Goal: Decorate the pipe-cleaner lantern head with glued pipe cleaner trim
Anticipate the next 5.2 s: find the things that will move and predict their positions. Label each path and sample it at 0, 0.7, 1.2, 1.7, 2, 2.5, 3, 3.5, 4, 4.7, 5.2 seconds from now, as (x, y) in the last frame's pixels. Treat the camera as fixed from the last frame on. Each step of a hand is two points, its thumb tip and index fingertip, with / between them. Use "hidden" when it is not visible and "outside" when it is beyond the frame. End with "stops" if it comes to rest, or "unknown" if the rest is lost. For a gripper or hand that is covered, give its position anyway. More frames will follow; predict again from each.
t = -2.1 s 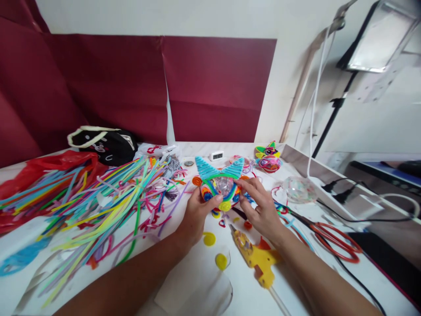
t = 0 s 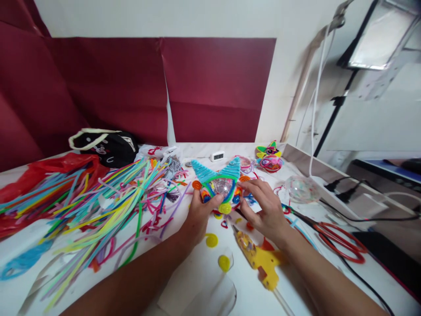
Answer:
yellow hot glue gun: (259, 260) (259, 260) (259, 260) (259, 260) (259, 260) (259, 260) (259, 259) (262, 255) (260, 259) (257, 248) hidden
left hand: (224, 194)/(213, 181) (225, 197)/(213, 183) (227, 201)/(214, 184) (225, 198)/(212, 179) (224, 196)/(211, 181) (219, 190)/(209, 179) (218, 190)/(210, 182) (217, 190)/(211, 182) (216, 189)/(212, 181) (218, 192)/(213, 178) (224, 201)/(216, 175)
right hand: (243, 198)/(236, 186) (242, 199)/(233, 186) (243, 199)/(234, 185) (242, 198)/(233, 183) (242, 196)/(235, 180) (292, 257)/(265, 238) (274, 263)/(254, 247) (285, 259)/(261, 244) (278, 269)/(258, 240) (279, 262)/(257, 228) unknown

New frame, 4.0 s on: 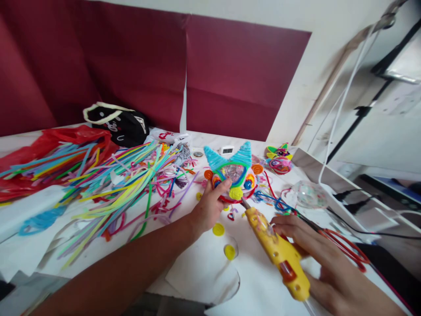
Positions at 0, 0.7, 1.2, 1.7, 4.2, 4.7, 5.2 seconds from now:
pipe-cleaner lantern head with blue ears: (232, 175) (234, 175) (242, 179) (246, 182) (244, 182) stops
yellow hot glue gun: (276, 251) (277, 240) hidden hidden hidden (306, 191) (309, 201)
left hand: (232, 180)/(227, 172) (235, 182)/(228, 169) (244, 192)/(232, 166) (247, 201)/(233, 168) (244, 196)/(232, 171) (243, 194)/(231, 167) (242, 192)/(232, 169)
right hand: (289, 263)/(273, 233) (291, 257)/(275, 222) unknown

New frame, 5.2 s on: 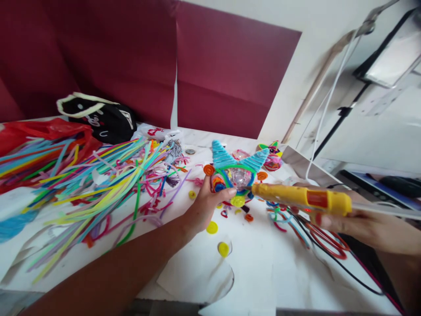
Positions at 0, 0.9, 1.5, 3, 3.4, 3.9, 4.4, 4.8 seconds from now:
pipe-cleaner lantern head with blue ears: (237, 177) (224, 169) (224, 171) (232, 179) (230, 179) (230, 180) (231, 183) (232, 180)
yellow hot glue gun: (301, 197) (267, 245) (253, 242) stops
left hand: (237, 190)/(225, 167) (224, 177)/(214, 170) (225, 178)/(216, 167) (234, 190)/(221, 172) (233, 190)/(219, 175) (232, 192)/(215, 174) (229, 199)/(213, 174) (235, 194)/(217, 172)
right hand: (310, 219)/(298, 213) (277, 252)/(270, 239) (263, 213)/(254, 196) (241, 188)/(246, 185) (240, 188)/(245, 184) (241, 191)/(245, 187) stops

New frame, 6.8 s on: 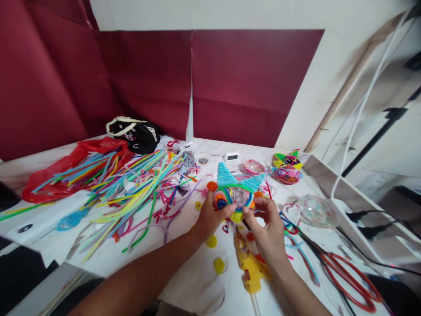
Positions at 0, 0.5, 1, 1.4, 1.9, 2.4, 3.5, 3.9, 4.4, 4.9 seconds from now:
left hand: (237, 204)/(226, 189) (235, 201)/(226, 189) (235, 203)/(226, 187) (236, 205)/(226, 188) (236, 208)/(227, 189) (237, 209)/(225, 190) (230, 199)/(225, 181) (228, 196)/(227, 187) stops
right hand: (244, 206)/(253, 203) (245, 206)/(251, 201) (245, 206)/(251, 203) (245, 207)/(252, 203) (246, 208)/(254, 203) (245, 209)/(254, 203) (247, 207)/(252, 200) (243, 212)/(252, 196) (235, 215)/(251, 194) (233, 215)/(255, 193)

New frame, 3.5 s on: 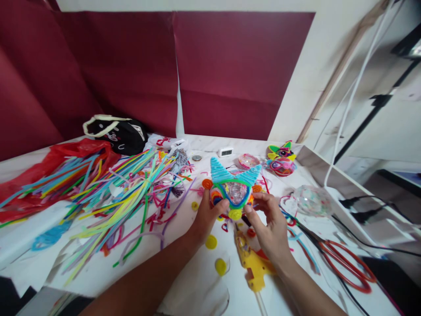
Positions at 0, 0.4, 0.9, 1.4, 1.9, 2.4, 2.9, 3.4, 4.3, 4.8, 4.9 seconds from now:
pipe-cleaner lantern head with blue ears: (234, 190) (233, 188) (233, 188) (233, 187) (232, 188) (237, 189) (236, 191) (230, 188) (219, 180) stops
left hand: (228, 199)/(222, 179) (226, 195)/(224, 186) (225, 194)/(223, 186) (225, 194)/(223, 187) (224, 193)/(223, 185) (233, 203)/(228, 189) (241, 208)/(228, 189) (233, 199)/(227, 188) (212, 183)/(217, 183) stops
right hand: (246, 206)/(250, 197) (243, 211)/(251, 194) (234, 215)/(250, 192) (232, 215)/(253, 189) (230, 218)/(253, 190) (230, 216)/(258, 188) (232, 216)/(253, 190) (229, 218)/(255, 187) (286, 284)/(259, 256) (280, 268)/(257, 248) (277, 265)/(255, 247)

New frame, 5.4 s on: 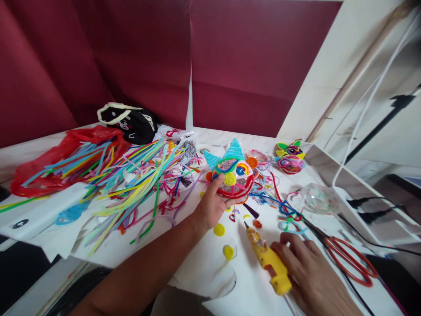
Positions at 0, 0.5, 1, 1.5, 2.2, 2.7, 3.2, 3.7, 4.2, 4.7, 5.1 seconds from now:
yellow hot glue gun: (268, 258) (265, 240) (255, 231) (253, 231) (251, 230) (253, 230) (254, 231) (253, 231) (256, 233) (261, 235) (270, 235)
left hand: (225, 173)/(229, 170) (228, 174)/(233, 177) (229, 177)/(235, 181) (228, 179)/(235, 181) (229, 179)/(233, 181) (228, 180)/(233, 181) (229, 180)/(233, 182) (230, 180)/(233, 182) (229, 180)/(234, 182) (228, 179)/(233, 180) (228, 180)/(235, 180)
right hand: (286, 262)/(271, 248) (269, 244)/(262, 224) (264, 235)/(257, 218) (265, 234)/(258, 218) (265, 230)/(258, 221) (268, 231)/(259, 222) (265, 236)/(259, 222) (267, 234)/(258, 222) (270, 237)/(260, 223) (268, 241)/(264, 224) (265, 238)/(264, 224)

